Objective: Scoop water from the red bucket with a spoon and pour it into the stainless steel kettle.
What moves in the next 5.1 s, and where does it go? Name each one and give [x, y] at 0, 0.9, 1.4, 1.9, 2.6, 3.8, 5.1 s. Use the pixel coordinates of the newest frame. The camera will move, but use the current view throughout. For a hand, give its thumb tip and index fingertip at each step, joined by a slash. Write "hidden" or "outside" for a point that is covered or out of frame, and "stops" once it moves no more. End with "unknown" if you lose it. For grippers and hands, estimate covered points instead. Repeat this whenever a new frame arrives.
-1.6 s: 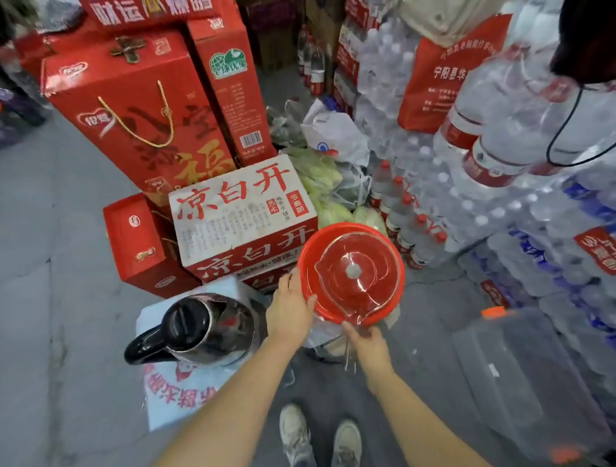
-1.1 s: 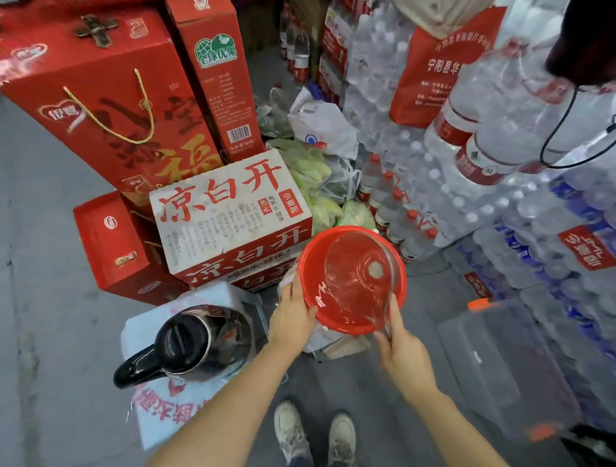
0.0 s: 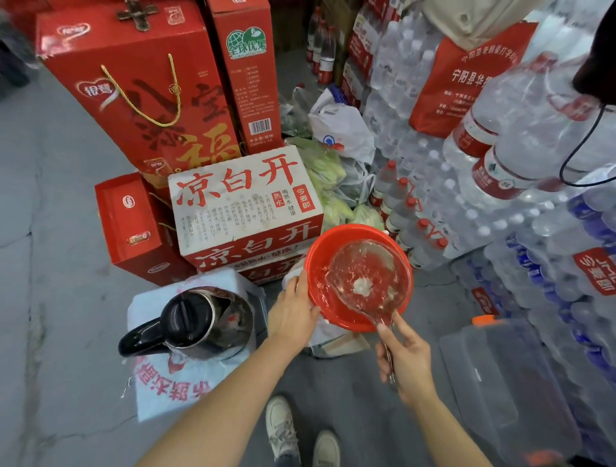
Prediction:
clear plastic water scoop: [370, 287] [340, 310] [258, 332] [223, 325] [225, 312] [218, 304] [185, 305]
stainless steel kettle with black lid and handle: [205, 324] [205, 324] [194, 332] [179, 336] stops
left hand: [319, 304]/[306, 267] [154, 340]/[193, 306] [173, 347]/[149, 315] [138, 358]/[104, 305] [122, 368]/[88, 309] [114, 341]/[92, 306] [113, 344]/[91, 310]
right hand: [378, 325]/[393, 301] [358, 372]/[368, 331] [269, 412]/[293, 357] [233, 393]/[255, 345] [233, 377]/[262, 333] [235, 362]/[253, 320] [233, 382]/[213, 335]

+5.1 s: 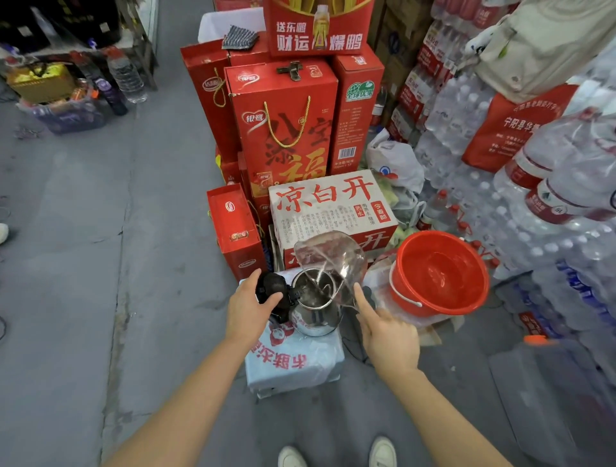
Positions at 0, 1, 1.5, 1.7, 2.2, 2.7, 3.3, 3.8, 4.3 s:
clear plastic water scoop: [333, 269] [435, 275] [451, 275] [467, 271] [420, 278] [362, 283] [365, 275] [364, 268] [357, 263]
stainless steel kettle with black lid and handle: [312, 300] [323, 298] [324, 298] [326, 298] [320, 300] [310, 300] stops
right hand: [368, 330]/[357, 291] [455, 293]/[450, 278] [470, 306]/[476, 296] [486, 298]/[489, 290] [437, 323]/[446, 297] [376, 329]/[390, 301] [374, 320]/[392, 294] [376, 313]/[389, 284] [374, 306]/[386, 278]

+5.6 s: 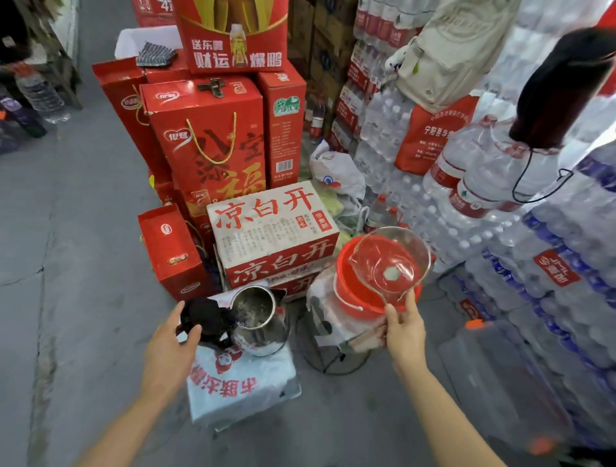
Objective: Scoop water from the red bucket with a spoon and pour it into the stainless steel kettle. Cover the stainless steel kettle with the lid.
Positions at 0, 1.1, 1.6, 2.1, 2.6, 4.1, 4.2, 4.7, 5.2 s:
clear plastic water scoop: [392, 266] [386, 265] [343, 265] [302, 283] [296, 275] [355, 278] [371, 281] stops
stainless steel kettle with black lid and handle: [253, 319] [266, 316] [260, 320] [247, 322] [241, 322] [247, 324] [250, 321] [261, 318] [265, 316]
left hand: [200, 326]/[186, 300] [208, 321]/[191, 298] [214, 322]/[195, 293] [212, 325]/[193, 293] [211, 326]/[193, 294] [214, 328]/[194, 290] [214, 329]/[194, 292] [221, 326]/[201, 292] [230, 322]/[209, 289]
right hand: [390, 307]/[414, 283] [408, 293]/[415, 279] [366, 311]/[374, 278] [313, 329]/[321, 290] [307, 323]/[316, 285] [349, 319]/[357, 304] [366, 314]/[379, 301] [381, 305]/[389, 300] [343, 324]/[343, 301]

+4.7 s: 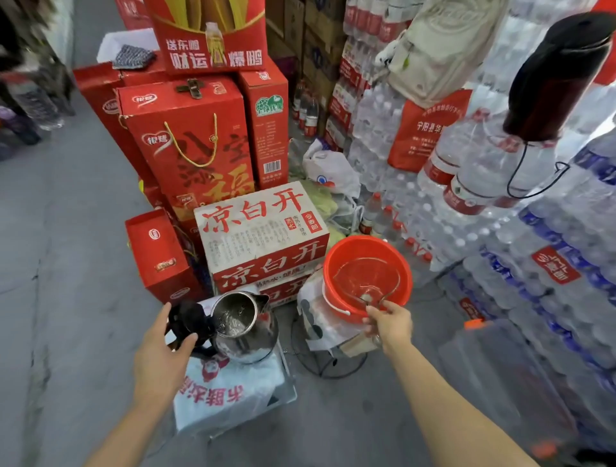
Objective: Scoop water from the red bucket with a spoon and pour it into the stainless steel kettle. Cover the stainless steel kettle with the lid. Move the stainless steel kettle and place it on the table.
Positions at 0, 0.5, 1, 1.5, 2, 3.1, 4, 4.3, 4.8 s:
stainless steel kettle with black lid and handle: [239, 325] [242, 324] [237, 322] [237, 321] [229, 324] [235, 327] outside hidden hidden
left hand: [197, 336]/[175, 300] [204, 331]/[182, 297] [250, 322]/[244, 289] [240, 332]/[244, 295] [199, 336]/[201, 322] [210, 338]/[211, 309] outside unknown
right hand: [366, 309]/[375, 303] [326, 330]/[326, 306] [263, 333]/[268, 312] [245, 316]/[268, 301] [245, 325]/[267, 313] [235, 341]/[281, 317] outside unknown

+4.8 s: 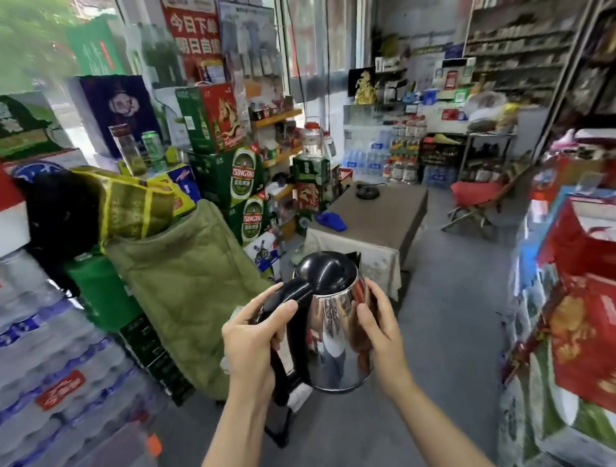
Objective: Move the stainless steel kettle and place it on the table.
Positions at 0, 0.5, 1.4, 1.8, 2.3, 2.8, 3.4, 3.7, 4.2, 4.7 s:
stainless steel kettle with black lid and handle: [328, 320] [387, 240] [410, 166] [418, 157] [403, 151] [392, 149] [380, 161] [376, 166] stops
left hand: [296, 304]/[282, 285] [368, 220]/[361, 210] [397, 155]/[395, 150] [407, 148]/[403, 144] [398, 143]/[391, 142] [389, 143]/[380, 143] [379, 155]/[370, 155] [373, 162]/[367, 160] [373, 165]/[366, 164] [372, 168]/[367, 166]
right hand: [359, 304]/[362, 276] [412, 232]/[414, 226] [424, 161]/[425, 158] [428, 151]/[427, 151] [409, 149]/[407, 149] [396, 145]/[390, 146] [379, 158]/[374, 158] [375, 163]/[369, 163] [375, 165]/[367, 165] [375, 169]/[371, 163]

